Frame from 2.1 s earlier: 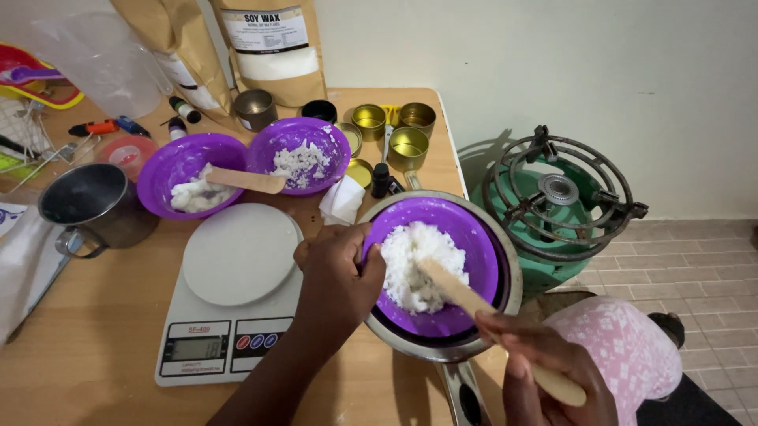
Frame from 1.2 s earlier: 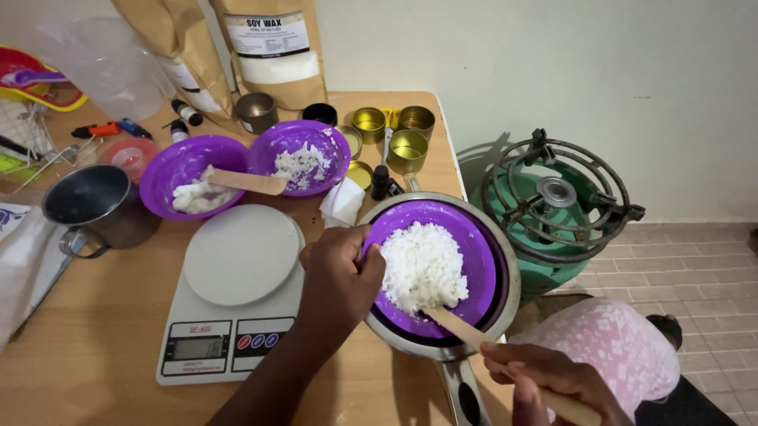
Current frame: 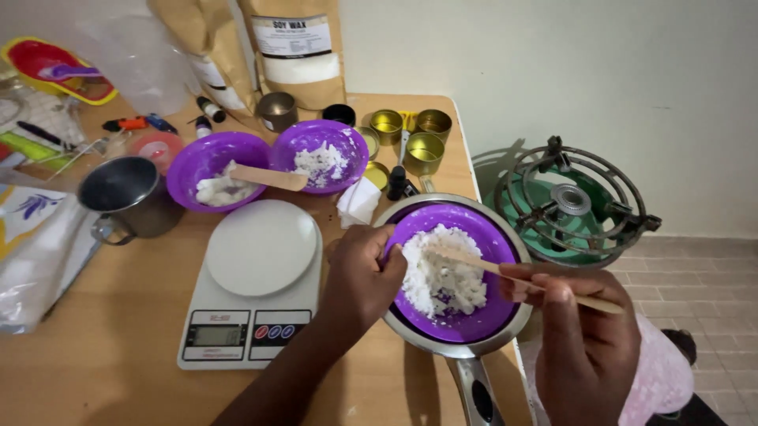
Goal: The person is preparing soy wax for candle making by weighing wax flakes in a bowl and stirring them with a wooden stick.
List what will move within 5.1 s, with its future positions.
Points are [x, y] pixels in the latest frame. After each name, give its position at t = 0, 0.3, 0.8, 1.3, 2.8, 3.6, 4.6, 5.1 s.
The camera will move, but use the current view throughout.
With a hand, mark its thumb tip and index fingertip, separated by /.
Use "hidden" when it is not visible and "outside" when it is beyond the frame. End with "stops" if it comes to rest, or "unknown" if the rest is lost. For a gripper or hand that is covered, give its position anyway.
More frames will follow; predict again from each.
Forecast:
wooden stirring stick: [521, 279] [513, 303] [547, 349] [527, 352] [513, 288] [567, 346] [503, 319] [516, 323]
left hand: [390, 248]/[368, 266] [390, 250]/[377, 267] [388, 248]/[369, 266] [389, 247]/[370, 266] [394, 244]/[390, 259] [393, 243]/[370, 270] stops
right hand: [559, 284]/[546, 286] [544, 294]/[522, 316] [581, 326]/[547, 339] [549, 347]/[533, 344] [557, 305]/[545, 302] [626, 356]/[585, 343] [528, 339]/[522, 318] [536, 338]/[534, 321]

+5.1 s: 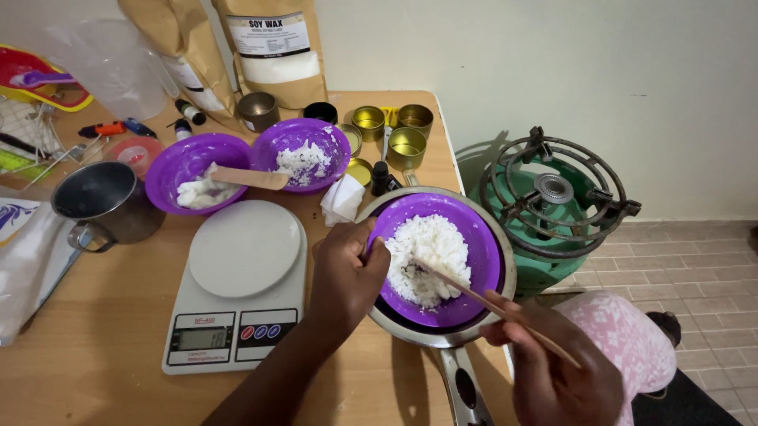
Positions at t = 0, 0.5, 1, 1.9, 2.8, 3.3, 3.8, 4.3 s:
wooden stirring stick: [494, 310] [528, 290] [492, 314] [477, 323] [537, 315] [493, 315] [508, 326] [513, 304]
right hand: [514, 323]/[512, 307] [558, 303]/[543, 290] [525, 328]/[495, 337] [494, 343]/[481, 318] [585, 316]/[559, 305] [511, 307]/[499, 315] [504, 328]/[500, 329] [524, 314]/[525, 315]

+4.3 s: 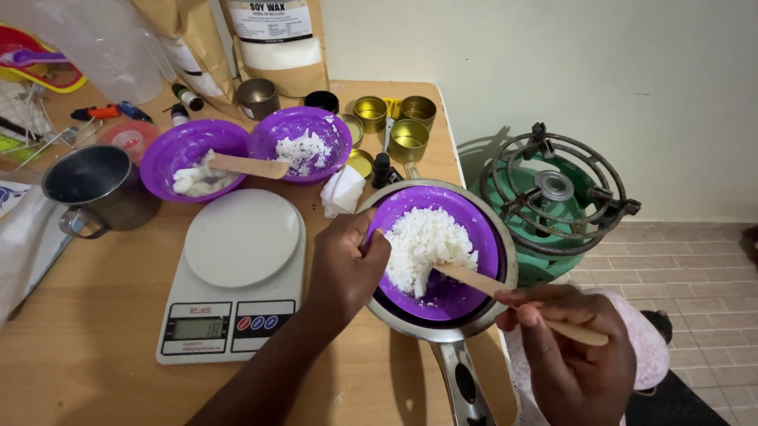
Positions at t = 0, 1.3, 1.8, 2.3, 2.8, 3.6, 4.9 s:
wooden stirring stick: [519, 302] [507, 268] [483, 278] [497, 296] [487, 294] [474, 305] [540, 277]
left hand: [376, 233]/[356, 255] [375, 235]/[354, 257] [378, 233]/[378, 208] [377, 235]/[371, 254] [378, 235]/[363, 259] [380, 235]/[362, 261] [379, 235]/[386, 251]
right hand: [529, 311]/[530, 313] [530, 281]/[559, 263] [496, 292]/[524, 278] [511, 306]/[543, 303] [502, 307]/[529, 302] [482, 321]/[489, 318] [574, 285]/[590, 290]

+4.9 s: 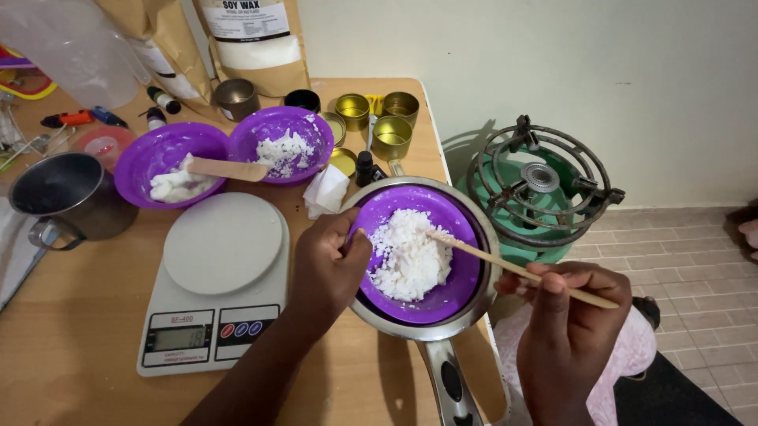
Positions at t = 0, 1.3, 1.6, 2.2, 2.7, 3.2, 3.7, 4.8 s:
wooden stirring stick: [521, 271] [487, 311] [473, 304] [487, 277] [535, 306] [521, 315] [481, 299] [512, 283]
left hand: [359, 234]/[367, 250] [360, 233]/[379, 228] [359, 233]/[377, 233] [363, 232]/[383, 234] [362, 230]/[382, 234] [361, 230]/[382, 225] [360, 233]/[379, 241] [358, 233]/[378, 240]
right hand: [554, 278]/[571, 281] [489, 326]/[521, 325] [474, 318]/[500, 316] [503, 289]/[523, 285] [551, 317]/[578, 318] [534, 324]/[560, 325] [482, 312]/[508, 309] [537, 316]/[523, 285]

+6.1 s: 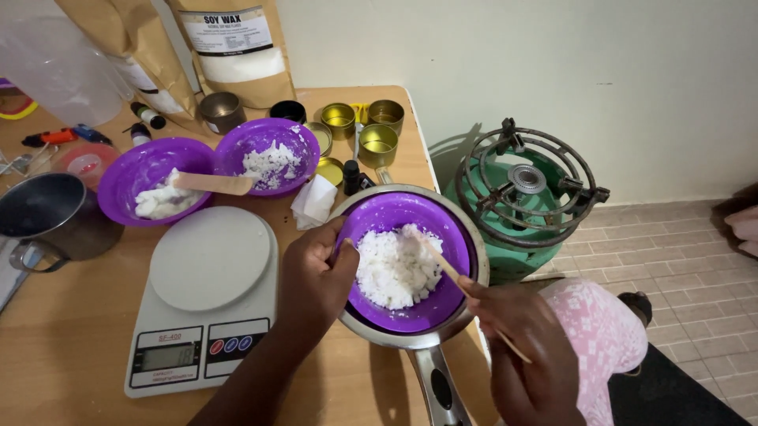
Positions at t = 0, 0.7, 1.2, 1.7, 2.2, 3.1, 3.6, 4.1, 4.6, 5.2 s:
wooden stirring stick: [468, 291] [483, 306] [444, 305] [444, 312] [443, 313] [458, 307] [461, 338] [445, 313] [468, 288] [451, 297]
right hand: [493, 324]/[471, 303] [502, 323]/[480, 318] [468, 338]/[439, 314] [464, 345]/[434, 322] [465, 348]/[433, 325] [477, 334]/[460, 331] [489, 370]/[471, 343] [473, 331]/[450, 318] [495, 312]/[477, 297] [486, 321]/[465, 301]

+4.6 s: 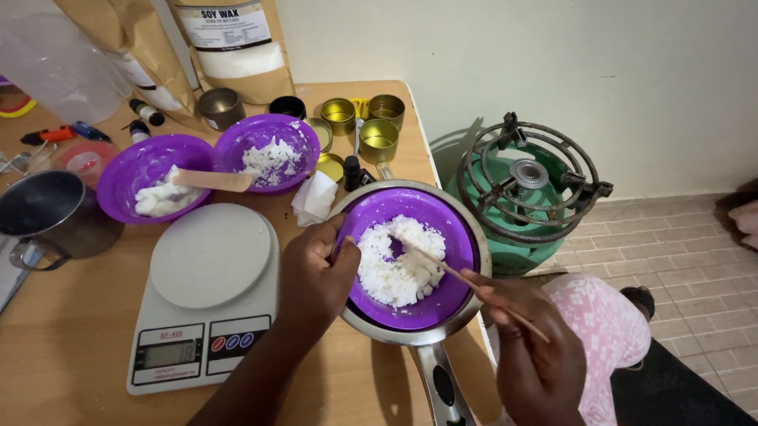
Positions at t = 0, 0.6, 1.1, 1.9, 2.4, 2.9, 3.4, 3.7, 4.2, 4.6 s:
wooden stirring stick: [471, 285] [454, 294] [460, 284] [445, 290] [464, 286] [471, 327] [451, 302] [455, 297] [527, 317] [504, 315]
right hand: [499, 309]/[480, 294] [489, 318]/[468, 298] [491, 307]/[477, 289] [475, 317]/[462, 295] [494, 315]/[483, 292] [501, 348]/[495, 329] [478, 326]/[458, 305] [485, 323]/[467, 304] [575, 327]/[560, 316] [542, 322]/[520, 316]

